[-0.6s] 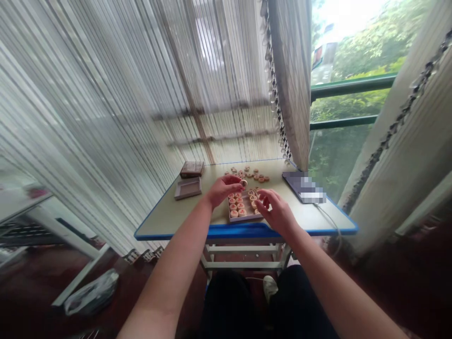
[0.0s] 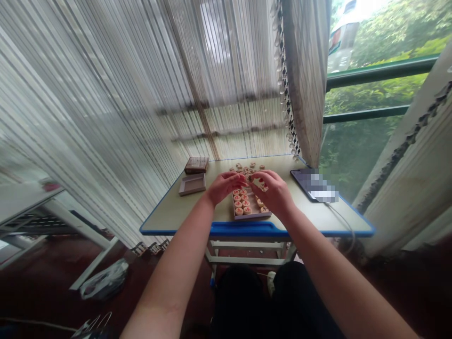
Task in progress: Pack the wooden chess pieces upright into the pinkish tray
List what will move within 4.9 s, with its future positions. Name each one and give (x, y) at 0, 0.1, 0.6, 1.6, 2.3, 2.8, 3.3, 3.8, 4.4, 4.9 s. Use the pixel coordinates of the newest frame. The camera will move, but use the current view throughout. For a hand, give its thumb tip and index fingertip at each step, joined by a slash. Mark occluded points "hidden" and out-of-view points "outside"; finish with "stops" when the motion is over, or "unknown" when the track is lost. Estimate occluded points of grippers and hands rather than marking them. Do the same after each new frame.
round wooden chess piece: (249, 178) (256, 179) (264, 206) stops
left hand: (239, 177)/(243, 177) (232, 171)/(236, 173) (226, 174)/(222, 172) (224, 171)/(227, 181) (222, 170)/(225, 181) (225, 171)/(225, 183) (225, 172)/(222, 180) (225, 172)/(222, 182) (226, 172)/(222, 182) (221, 181)/(225, 178)
right hand: (253, 184)/(252, 179) (260, 187)/(259, 182) (269, 209)/(266, 206) (267, 208)/(262, 208) (260, 197)/(256, 197) (262, 200)/(257, 201) (265, 202)/(261, 201) (264, 200)/(261, 200) (266, 205)/(261, 208) (269, 202)/(261, 203)

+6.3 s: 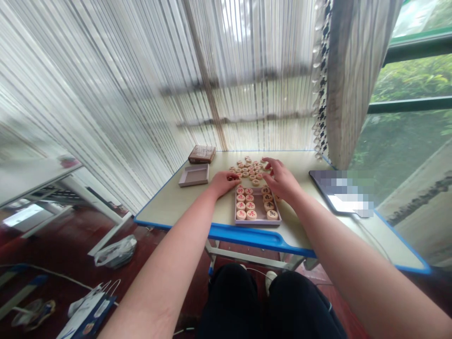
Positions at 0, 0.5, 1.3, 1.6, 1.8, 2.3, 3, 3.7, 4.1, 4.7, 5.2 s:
round wooden chess piece: (236, 178) (246, 175) (250, 175) (251, 176) (256, 178) (257, 193) (259, 197) (258, 194) (258, 194) (258, 194) hidden
round wooden chess piece: hidden hidden hidden hidden hidden hidden hidden hidden hidden (273, 173) (257, 189)
left hand: (240, 182)/(239, 178) (247, 177)/(243, 170) (250, 179)/(249, 173) (249, 178)/(249, 174) (239, 171)/(237, 167) (226, 171)/(226, 168) (229, 170)/(230, 170) (232, 173)/(235, 172) stops
right hand: (266, 174)/(262, 159) (256, 177)/(251, 170) (254, 178)/(252, 174) (252, 181)/(251, 175) (256, 182)/(256, 176) (258, 195)/(260, 192) (258, 197)/(257, 195) (259, 170)/(257, 171) (265, 171)/(262, 173) (273, 177)/(269, 175) (258, 195)/(256, 194)

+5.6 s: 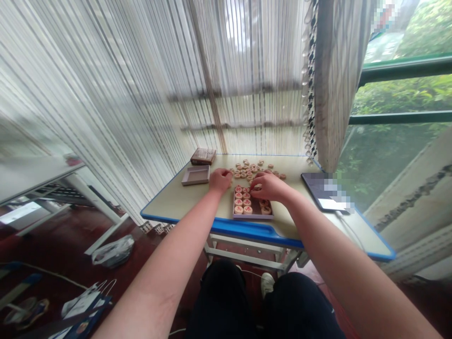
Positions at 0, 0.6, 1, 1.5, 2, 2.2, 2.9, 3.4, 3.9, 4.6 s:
round wooden chess piece: hidden hidden hidden (274, 179) (275, 179) (265, 177) (254, 188) stops
right hand: (253, 192)/(252, 190) (254, 192)/(253, 191) (277, 179)/(272, 174) (273, 181)/(274, 180) (274, 184)/(272, 181) (264, 181)/(263, 177) (253, 192)/(253, 187) (255, 192)/(251, 188) (249, 190)/(245, 190) (267, 178)/(261, 175)

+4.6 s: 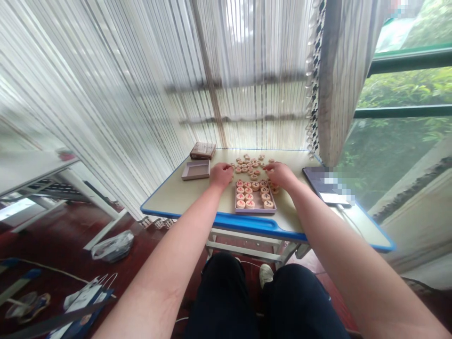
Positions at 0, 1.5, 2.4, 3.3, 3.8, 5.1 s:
round wooden chess piece: hidden (237, 172) (249, 170) (252, 168) (256, 170) (256, 193)
left hand: (231, 167)/(232, 168) (238, 175)/(235, 171) (253, 175)/(247, 169) (252, 172)/(250, 167) (248, 169)/(246, 163) (236, 164)/(235, 167)
right hand: (268, 172)/(263, 169) (264, 172)/(260, 171) (253, 169)/(251, 167) (256, 171)/(254, 167) (257, 171)/(255, 169) (260, 199)/(258, 199)

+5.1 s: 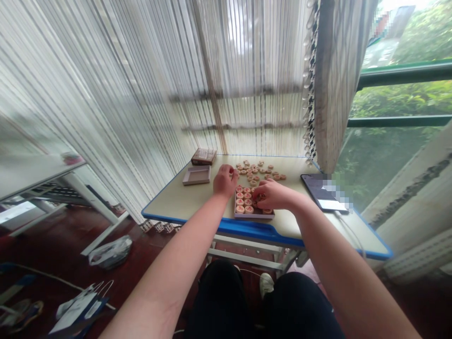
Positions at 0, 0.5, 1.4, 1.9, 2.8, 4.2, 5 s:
round wooden chess piece: hidden hidden hidden hidden (271, 186) (254, 195) (254, 195)
right hand: (258, 204)/(256, 204) (257, 202)/(256, 201) (255, 197)/(255, 197) (272, 185)/(270, 183) (271, 185)/(269, 183) (257, 200)/(254, 194) (257, 200)/(253, 195)

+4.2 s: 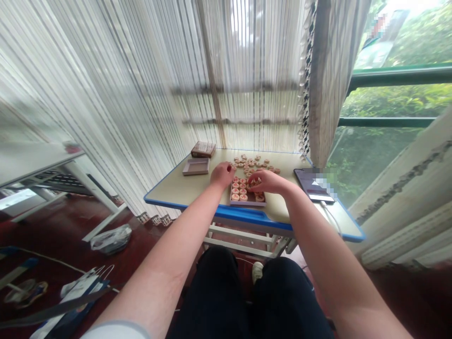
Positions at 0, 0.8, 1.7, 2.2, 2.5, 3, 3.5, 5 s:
round wooden chess piece: hidden hidden hidden (265, 176) (266, 175) (251, 197) stops
right hand: (251, 189)/(249, 184) (251, 189)/(248, 186) (259, 170)/(255, 169) (264, 175)/(264, 176) (265, 176)/(266, 173) (256, 194)/(253, 192) (253, 201)/(250, 199) (259, 188)/(253, 190)

